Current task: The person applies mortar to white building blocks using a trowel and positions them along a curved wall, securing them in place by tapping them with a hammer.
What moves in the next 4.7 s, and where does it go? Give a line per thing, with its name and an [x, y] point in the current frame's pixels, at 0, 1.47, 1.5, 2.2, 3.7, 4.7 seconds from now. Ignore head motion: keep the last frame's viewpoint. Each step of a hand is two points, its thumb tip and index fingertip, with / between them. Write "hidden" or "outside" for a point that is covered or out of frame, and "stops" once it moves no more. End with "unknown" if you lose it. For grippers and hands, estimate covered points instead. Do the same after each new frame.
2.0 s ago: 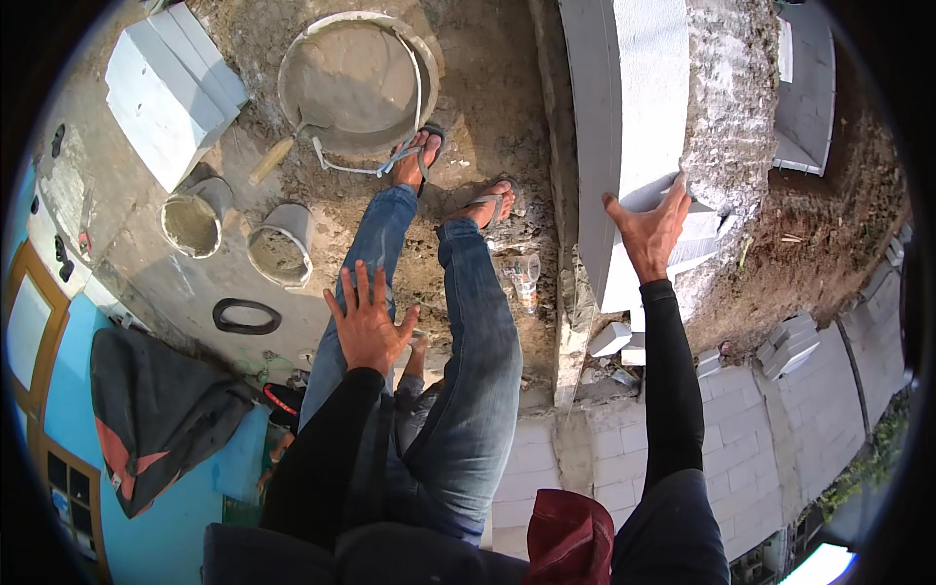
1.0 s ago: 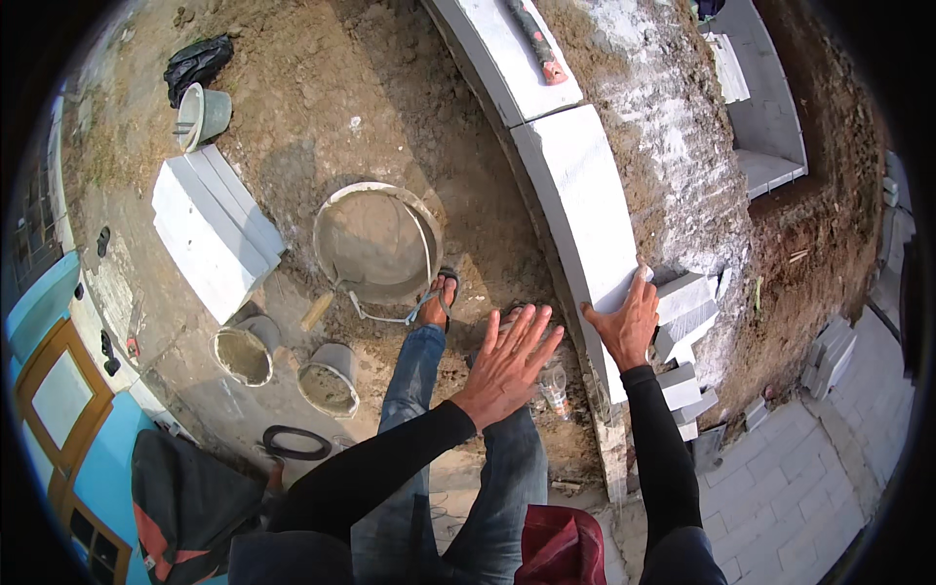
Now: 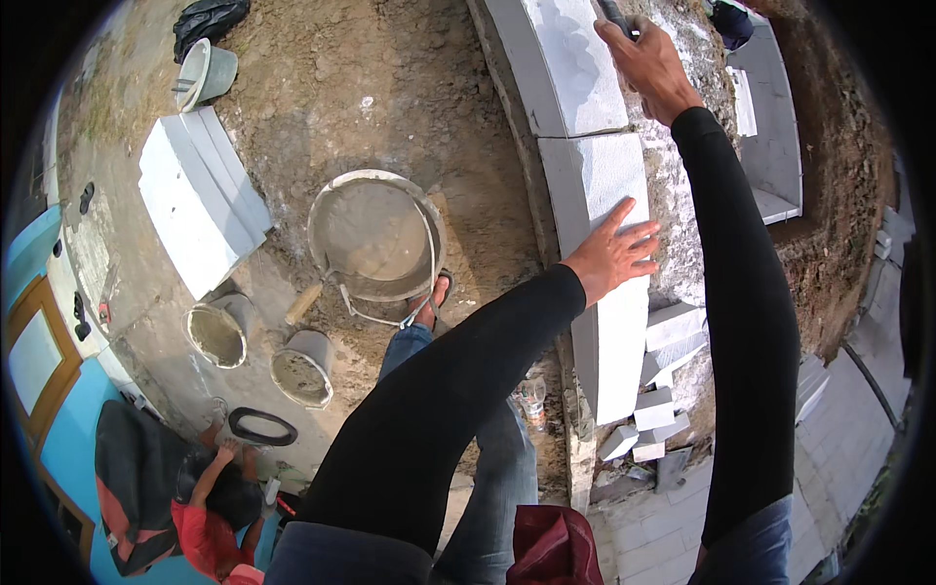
red-handled hammer: [610, 10] [621, 411] [616, 411] [607, 424] [637, 379] [676, 245]
left hand: [616, 266]/[651, 263] [608, 246]/[649, 247] [606, 244]/[644, 245] [595, 232]/[634, 231] [579, 197]/[650, 222] [595, 330]/[654, 320]
right hand: [607, 32]/[621, 42] [597, 462]/[592, 458] [596, 463]/[590, 460] [583, 468]/[578, 467] [615, 433]/[626, 426] [680, 304]/[689, 297]

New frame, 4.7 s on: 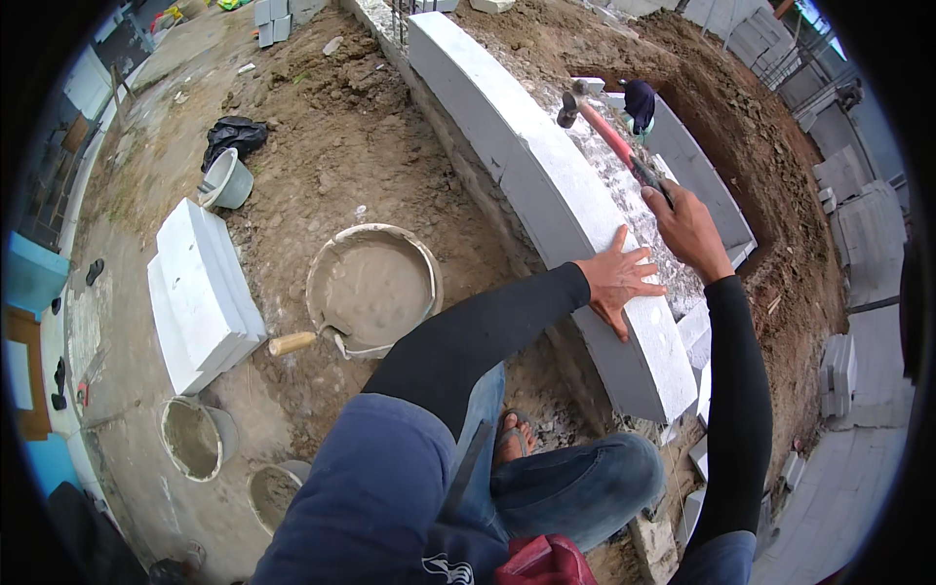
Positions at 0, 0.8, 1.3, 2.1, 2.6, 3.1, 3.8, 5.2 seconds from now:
red-handled hammer: [614, 142] [593, 122] [603, 116] [595, 155] [589, 146] [586, 155] [596, 176] [739, 440]
left hand: [616, 339]/[664, 293] [604, 317]/[645, 293] [598, 262]/[623, 239] [610, 268]/[621, 251] [604, 264]/[618, 246] [605, 265]/[617, 248] [596, 265]/[620, 242] [585, 247]/[643, 260]
right hand: [653, 190]/[662, 201] [619, 183]/[636, 196] [627, 169]/[637, 190] [625, 201]/[642, 215] [617, 205]/[634, 214] [624, 206]/[638, 214] [628, 233]/[641, 240] [691, 496]/[692, 497]

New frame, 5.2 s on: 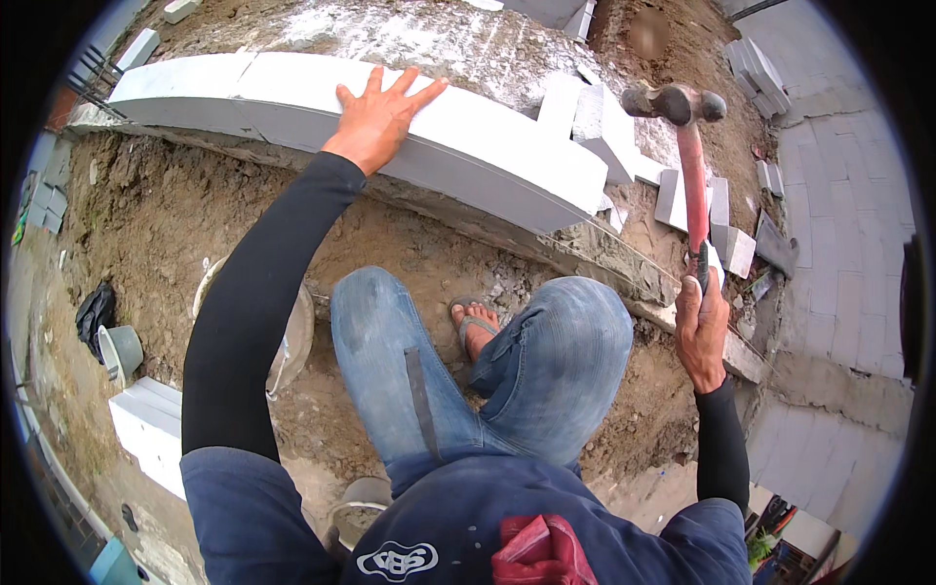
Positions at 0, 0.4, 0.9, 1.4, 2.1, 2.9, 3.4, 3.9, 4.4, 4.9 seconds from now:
red-handled hammer: [695, 190] [686, 193] [624, 214] [629, 199] [596, 185] [369, 55] [337, 50] [577, 18] [660, 125] [613, 185]
left hand: [376, 120]/[443, 81] [378, 114]/[445, 80] [383, 113]/[449, 81] [378, 119]/[445, 85] [389, 116]/[445, 87] [435, 148]/[455, 82] [422, 144]/[435, 97] [395, 127]/[440, 84] [381, 125]/[441, 83] [380, 139]/[442, 87]
right hand: [681, 281]/[684, 280] [675, 281]/[678, 279] [658, 284]/[667, 279] [665, 281]/[673, 274] [649, 255]/[660, 251] [449, 80]/[470, 72] [413, 74]/[438, 63] [630, 121]/[623, 131] [667, 229]/[669, 227] [649, 261]/[659, 257]

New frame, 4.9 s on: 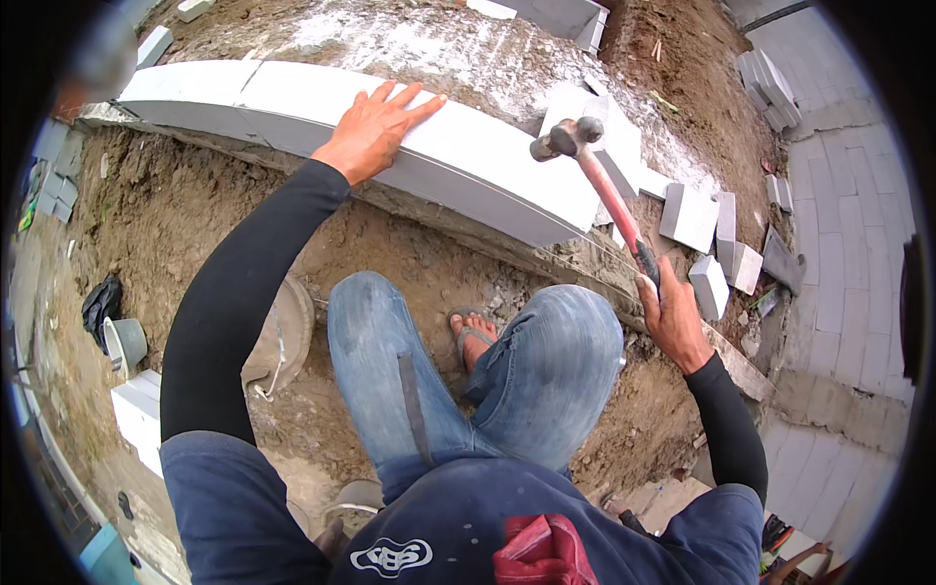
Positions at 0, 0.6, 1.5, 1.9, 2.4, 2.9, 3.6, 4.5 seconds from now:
red-handled hammer: [610, 200] [634, 160] [578, 177] [595, 178] [571, 162] [596, 132] [627, 239] [610, 207]
left hand: [382, 148]/[442, 98] [369, 157]/[433, 100] [358, 146]/[426, 87] [371, 121]/[434, 89] [368, 122]/[432, 90] [364, 125]/[432, 92] [364, 125]/[430, 89] [426, 161]/[458, 110]
right hand: [644, 278]/[654, 274] [673, 228]/[668, 234] [622, 201]/[621, 184] [606, 188]/[604, 172] [599, 174]/[595, 158] [654, 176]/[658, 162] [666, 315]/[673, 292] [658, 277]/[666, 259]

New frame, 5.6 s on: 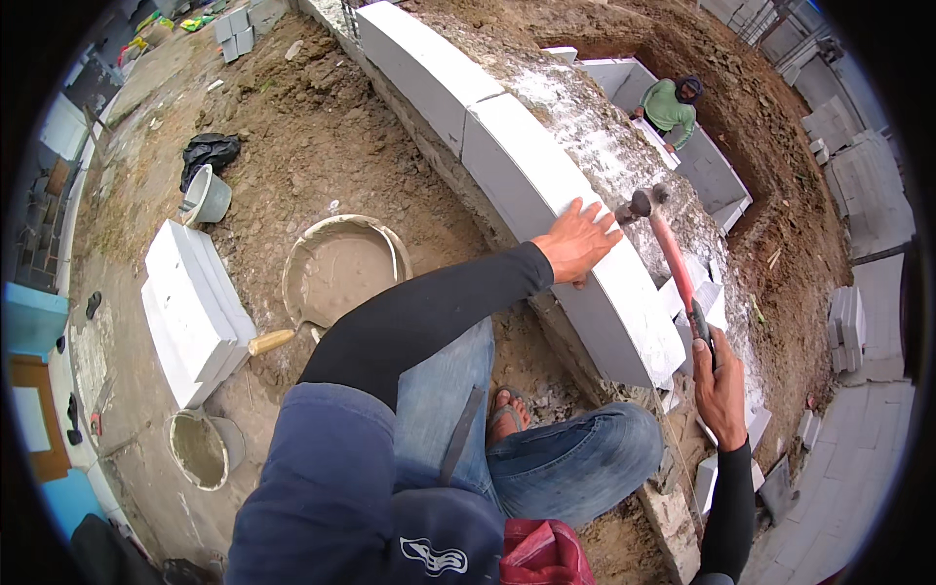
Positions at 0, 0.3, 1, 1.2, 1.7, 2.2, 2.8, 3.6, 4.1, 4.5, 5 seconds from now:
red-handled hammer: [673, 259] [578, 103] [537, 126] [534, 125] [579, 131] [617, 180] [579, 170] [547, 168] [624, 102] [552, 136] [537, 128]
left hand: [575, 274]/[613, 232] [558, 255]/[590, 200] [562, 252]/[581, 207] [559, 252]/[577, 208] [556, 258]/[591, 203] [546, 239]/[604, 216] [543, 225]/[592, 223] [536, 230]/[589, 224] [561, 238]/[605, 223] [580, 238]/[599, 222] [576, 238]/[586, 223]
right hand: [697, 342]/[697, 332] [617, 180]/[627, 177] [580, 171]/[589, 167] [578, 170]/[587, 167] [618, 179]/[624, 188] [639, 214]/[636, 203] [590, 191]/[578, 181] [568, 197]/[559, 186] [655, 178]/[660, 157] [602, 195]/[601, 163] [586, 185]/[587, 156]

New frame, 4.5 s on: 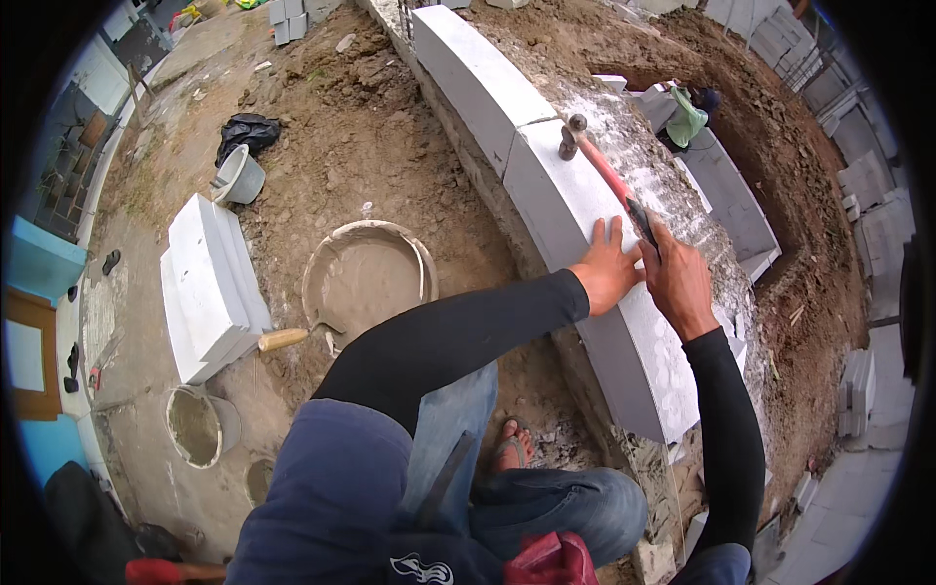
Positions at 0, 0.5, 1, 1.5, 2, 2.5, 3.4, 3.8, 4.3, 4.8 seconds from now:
red-handled hammer: [607, 174] [593, 164] [707, 477] [621, 515] [627, 484] [630, 481] [672, 440] [644, 499] [633, 483] [604, 559]
left hand: [618, 283]/[640, 269] [615, 282]/[627, 267] [586, 268]/[644, 258] [608, 341]/[673, 338] unknown
right hand: [649, 243]/[652, 210] [634, 231]/[640, 201] [673, 559]/[672, 543] [585, 546]/[583, 537] [600, 513]/[596, 506] [597, 518]/[598, 507] [646, 514]/[663, 502] [606, 569]/[625, 549] [605, 518]/[608, 505] [587, 581]/[603, 566]

